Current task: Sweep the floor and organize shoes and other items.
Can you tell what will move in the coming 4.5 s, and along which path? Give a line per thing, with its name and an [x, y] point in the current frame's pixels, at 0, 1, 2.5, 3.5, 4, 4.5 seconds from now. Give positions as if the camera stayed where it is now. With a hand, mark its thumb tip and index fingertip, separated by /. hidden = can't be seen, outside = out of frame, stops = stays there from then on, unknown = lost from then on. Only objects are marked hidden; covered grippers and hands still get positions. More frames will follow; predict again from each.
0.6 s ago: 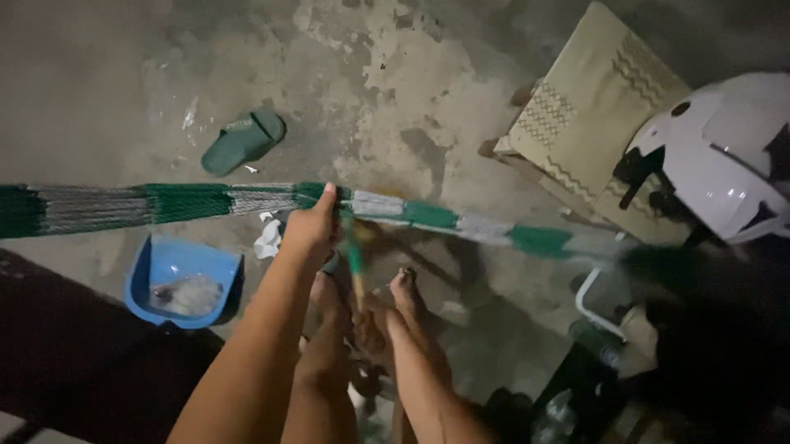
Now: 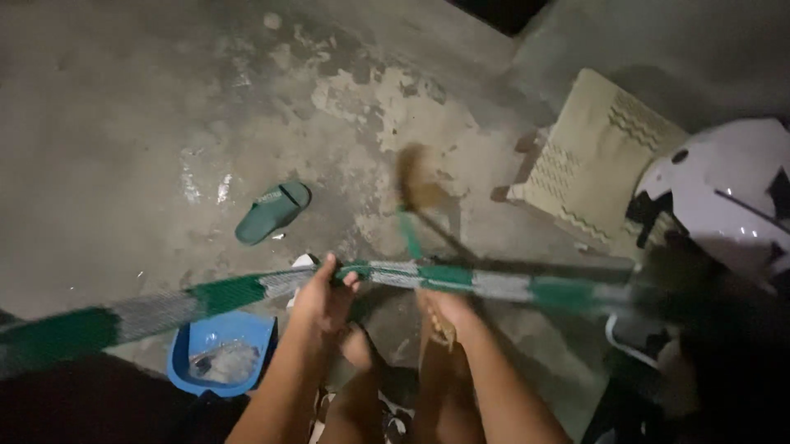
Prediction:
broom with green and wooden handle: [409, 232] [415, 136] [263, 241] [85, 14] [79, 30] outside
green and gray striped hammock: [383, 273] [367, 230] [171, 264] [171, 264] outside outside
left hand: [329, 256]/[338, 263] [333, 230]/[348, 230] outside outside/[37, 116] outside [27, 190]/[72, 185]
right hand: [434, 285]/[432, 300] [453, 205]/[451, 187] [331, 296]/[344, 285] [207, 51]/[227, 38] outside/[166, 5] outside

